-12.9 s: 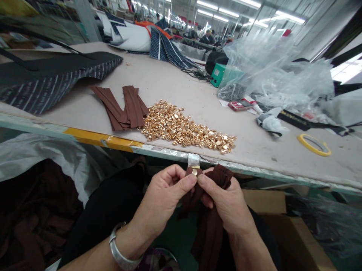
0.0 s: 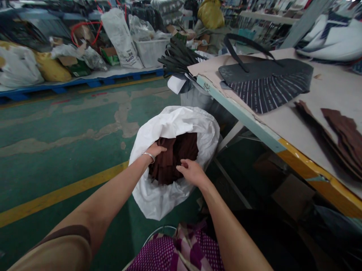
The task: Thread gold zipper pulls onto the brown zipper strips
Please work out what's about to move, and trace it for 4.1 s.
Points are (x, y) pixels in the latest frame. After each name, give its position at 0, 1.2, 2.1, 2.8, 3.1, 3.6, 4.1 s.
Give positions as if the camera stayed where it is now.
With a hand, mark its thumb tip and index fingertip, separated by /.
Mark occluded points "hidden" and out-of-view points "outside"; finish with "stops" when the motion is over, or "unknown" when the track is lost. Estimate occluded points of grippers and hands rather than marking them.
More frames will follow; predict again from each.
bundle of brown zipper strips: (165, 157) (165, 164) (165, 163) (170, 167) (170, 162) (169, 170) (173, 193)
left hand: (165, 141)/(165, 140) (169, 147)/(171, 148) (159, 139)/(162, 140) (166, 148)/(169, 149) (170, 150)/(175, 151) (171, 159)/(176, 159) (182, 196)/(188, 195)
right hand: (178, 166)/(180, 162) (160, 164)/(162, 157) (165, 174)/(165, 174) (176, 158)/(180, 156) (175, 167)/(178, 160) (172, 175)/(174, 169) (185, 162)/(178, 163)

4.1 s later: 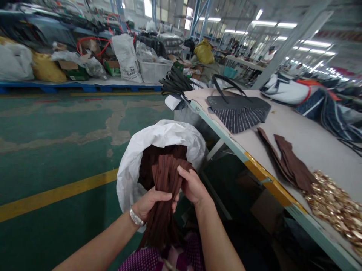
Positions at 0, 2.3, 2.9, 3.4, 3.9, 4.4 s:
bundle of brown zipper strips: (165, 192) (164, 186) (232, 238) outside outside outside
left hand: (173, 195)/(177, 196) (174, 176)/(181, 178) unknown
right hand: (178, 166)/(171, 167) (243, 171)/(233, 156) (265, 221)/(272, 198) outside/(282, 243) (289, 247)/(268, 216) (279, 259)/(253, 233)

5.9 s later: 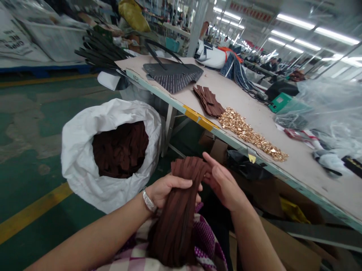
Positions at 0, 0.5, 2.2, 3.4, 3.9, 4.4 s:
bundle of brown zipper strips: (180, 205) (183, 185) (150, 169) hidden (161, 174) (166, 177)
left hand: (192, 183)/(200, 189) (193, 155)/(195, 154) (152, 140)/(155, 138) unknown
right hand: (212, 164)/(201, 152) (173, 191)/(173, 182) unknown

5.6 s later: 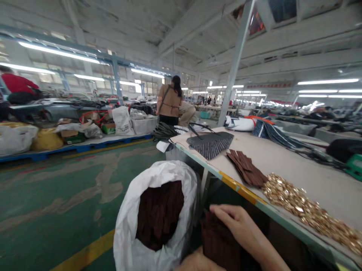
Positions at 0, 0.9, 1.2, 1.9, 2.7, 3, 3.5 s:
bundle of brown zipper strips: (219, 245) (204, 250) (206, 270) outside outside outside outside
left hand: (223, 246)/(234, 252) (206, 213)/(211, 212) (213, 233)/(221, 231) (212, 268)/outside outside/(229, 265) outside outside
right hand: (212, 205)/(206, 202) outside/(198, 267) outside (209, 218)/(201, 217) (227, 262)/(234, 264) (224, 246)/(227, 249) (215, 239)/(204, 223)

